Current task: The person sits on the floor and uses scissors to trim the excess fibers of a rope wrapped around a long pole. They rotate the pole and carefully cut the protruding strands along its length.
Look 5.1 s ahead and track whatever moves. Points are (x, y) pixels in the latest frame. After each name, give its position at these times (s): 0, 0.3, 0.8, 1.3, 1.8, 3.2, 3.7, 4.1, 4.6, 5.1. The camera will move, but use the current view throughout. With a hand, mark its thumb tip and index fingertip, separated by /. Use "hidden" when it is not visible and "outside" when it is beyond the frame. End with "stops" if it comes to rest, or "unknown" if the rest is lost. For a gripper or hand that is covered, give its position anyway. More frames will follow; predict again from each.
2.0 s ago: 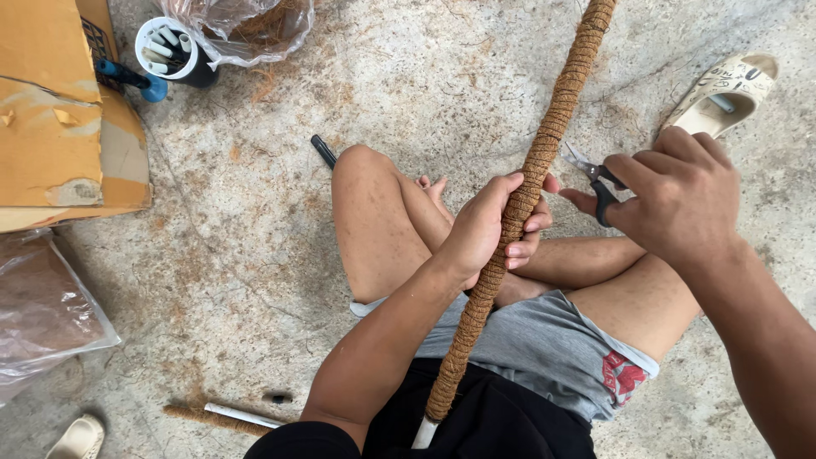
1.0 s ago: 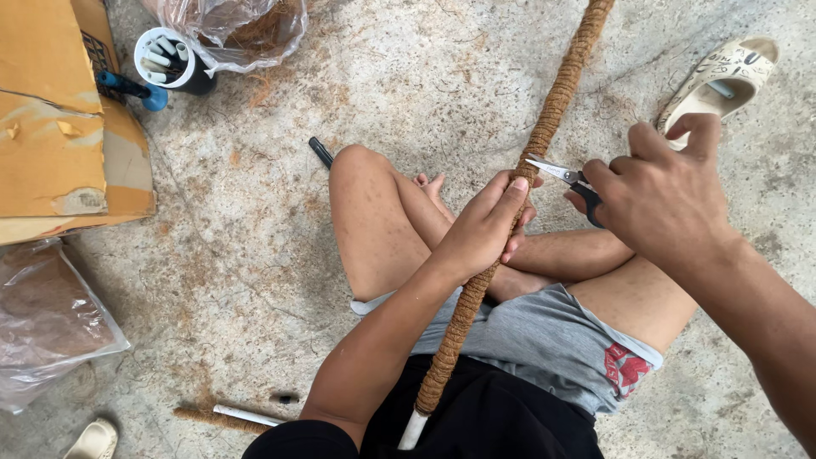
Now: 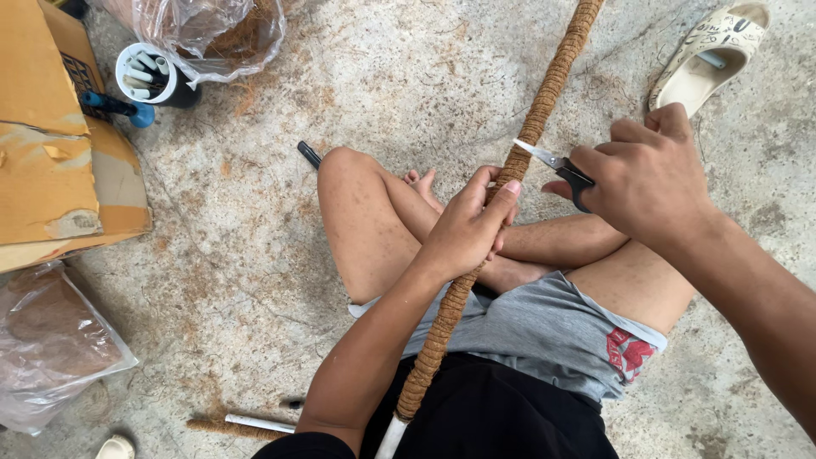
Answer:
coir-wrapped pole: (511, 172) (511, 169) (513, 159) (515, 160) (509, 141) (488, 198) (566, 122) (498, 201) (464, 225) (477, 214)
black-handled scissors: (562, 167) (587, 151) (574, 145) (572, 150) (564, 127) hidden hidden hidden (530, 180) (531, 193)
left hand: (515, 185)/(516, 186) (498, 177)/(525, 182) (502, 177)/(525, 183) (509, 178)/(528, 183) (503, 174)/(503, 159) (506, 198)/(516, 187) (585, 162)/(548, 101) (537, 179)/(524, 176) (495, 217)/(471, 204) (501, 206)/(477, 223)
right hand: (555, 192)/(592, 166) (554, 186)/(605, 148) (562, 166)/(608, 155) (561, 171)/(608, 164) (557, 155)/(597, 145) unknown

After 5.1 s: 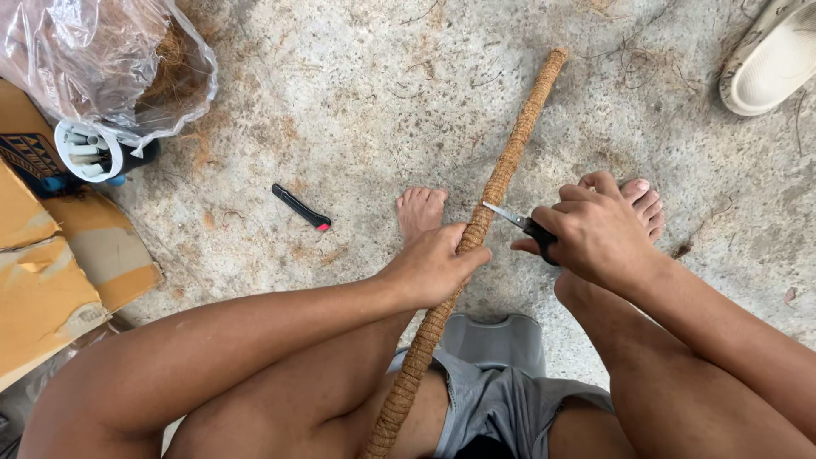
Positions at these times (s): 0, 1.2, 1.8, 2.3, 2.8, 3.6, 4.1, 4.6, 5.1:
coir-wrapped pole: (459, 261) (515, 357) (450, 319) (497, 164) (495, 163) (506, 162) (519, 168) (525, 174) (539, 188)
black-handled scissors: (529, 227) outside (675, 210) (640, 124) (651, 114) (665, 125) (666, 133) (697, 141) (732, 129)
left hand: (486, 254)/(461, 269) (606, 445)/(573, 334) (499, 410)/(479, 295) (518, 244)/(480, 187) (515, 221)/(509, 217) (522, 216)/(498, 171) (520, 214)/(521, 195) (542, 214)/(530, 180) (559, 234)/(526, 158)
right hand: (519, 254)/(550, 230) (673, 303)/outside (618, 310)/outside (621, 220)/(784, 158) (646, 217)/(776, 106) (636, 201)/(801, 144) (647, 227)/(809, 133) (663, 218)/outside (676, 222)/outside

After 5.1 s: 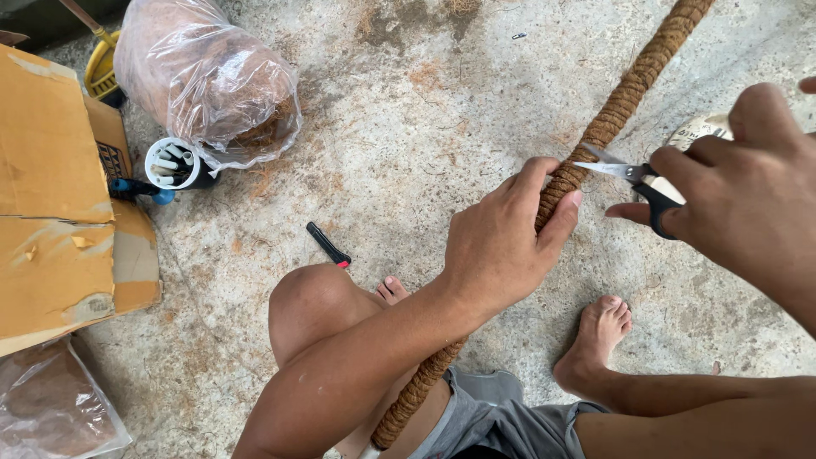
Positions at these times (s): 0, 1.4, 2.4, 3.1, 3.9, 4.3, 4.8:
coir-wrapped pole: (561, 185) (567, 196) (561, 193) (563, 190) (554, 202) (552, 200) (543, 197)
left hand: (574, 201)/(551, 176) (588, 214)/(555, 208) (585, 215)/(547, 189) (568, 211)/(548, 186) (569, 219)/(549, 182) (566, 218)/(542, 180) (571, 215)/(560, 209)
right hand: (622, 223)/(687, 173) (636, 230)/(695, 177) (645, 211)/(714, 167) (623, 212)/(681, 177) (634, 208)/(688, 178) (637, 197)/(690, 177) (604, 224)/(656, 180)

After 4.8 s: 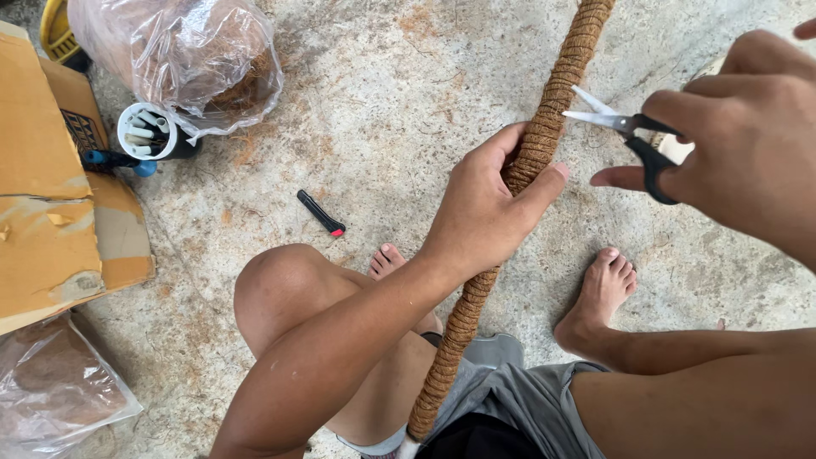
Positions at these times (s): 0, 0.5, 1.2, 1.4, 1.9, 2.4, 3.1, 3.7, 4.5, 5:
coir-wrapped pole: (535, 153) (528, 153) (530, 148) (534, 145) (539, 146) (491, 131) (392, 11) (387, 2) (332, 37) (366, 64)
black-handled scissors: (630, 128) (608, 138) (607, 136) (611, 134) (616, 130) (638, 94) (595, 137) (559, 73) (514, 141) (437, 186)
left hand: (567, 172)/(556, 165) (563, 166)/(549, 150) (565, 165)/(553, 139) (562, 166)/(560, 133) (539, 151)/(579, 157) (499, 74)/(521, 82) (461, 54)/(454, 47) (414, 49)/(405, 52) outside outside/(351, 33)
right hand: (606, 180)/(669, 125) (605, 183)/(656, 135) (595, 183)/(661, 148) (596, 174)/(657, 142) (599, 169)/(655, 129) (590, 138)/(648, 121) (558, 162)/(610, 153) (517, 108)/(549, 94) (480, 150)/(482, 160) (404, 201)/(437, 206)

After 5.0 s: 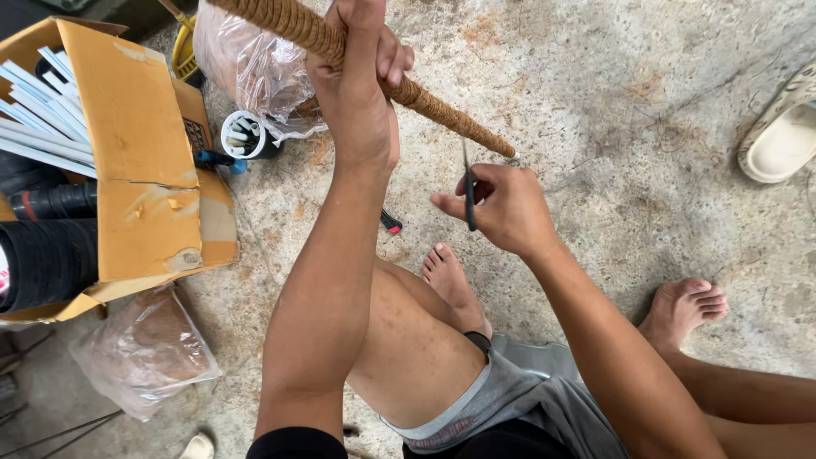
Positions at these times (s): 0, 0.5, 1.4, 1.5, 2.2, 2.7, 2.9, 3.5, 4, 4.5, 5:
coir-wrapped pole: (383, 79) (412, 85) (419, 168) (414, 172) (449, 197) (467, 195) (466, 193) (472, 193) (475, 192) (467, 195) (477, 199)
black-handled scissors: (469, 189) (475, 182) (485, 221) (484, 222) (488, 231) (507, 230) (504, 228) (523, 229) (529, 219) (522, 227) (528, 231)
left hand: (367, 10)/(371, 52) (434, 53)/(436, 93) (422, 159)/(421, 184) (420, 159)/(419, 187) (448, 207)/(423, 227) (458, 235)/(440, 217) (427, 258)/(438, 186) (449, 251)/(471, 209) (491, 209)/(464, 199) (456, 224)/(440, 185) (473, 225)/(456, 194)
right hand: (435, 202)/(469, 208) (432, 216)/(488, 205) (438, 264)/(516, 256) (438, 266)/(514, 253) (469, 269)/(500, 238) (481, 278)/(516, 245) (474, 280)/(516, 248) (493, 274)/(537, 249) (506, 266)/(545, 236) (498, 272)/(539, 250) (505, 287)/(553, 266)

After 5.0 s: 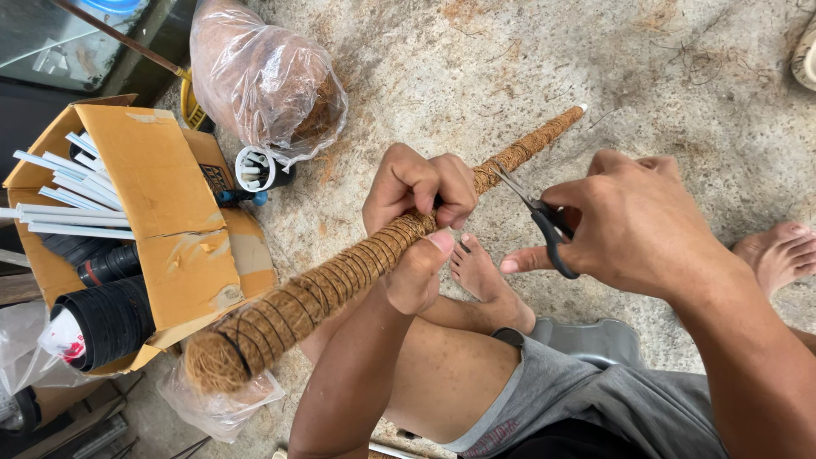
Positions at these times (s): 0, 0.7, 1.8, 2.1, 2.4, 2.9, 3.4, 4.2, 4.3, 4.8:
coir-wrapped pole: (446, 204) (458, 208) (467, 215) (470, 220) (472, 220) (471, 222) (444, 192) (454, 211) (454, 211) (462, 212)
black-handled scissors: (538, 210) (553, 214) (553, 210) (553, 211) (561, 204) (556, 204) (543, 213) (556, 205) (561, 208) (559, 215)
left hand: (446, 233)/(425, 203) (467, 238)/(441, 218) (446, 277)/(430, 240) (449, 290)/(432, 254) (450, 291)/(436, 255) (452, 293)/(434, 258) (357, 256)/(402, 229) (413, 239)/(414, 253) (422, 240)/(418, 255) (437, 250)/(421, 264)
right hand: (522, 276)/(576, 241) (525, 270)/(586, 241) (533, 266)/(589, 240) (546, 267)/(573, 218) (553, 263)/(582, 216) (553, 261)/(577, 212) (514, 271)/(574, 241) (543, 264)/(576, 215) (547, 267)/(581, 218) (542, 272)/(579, 224)

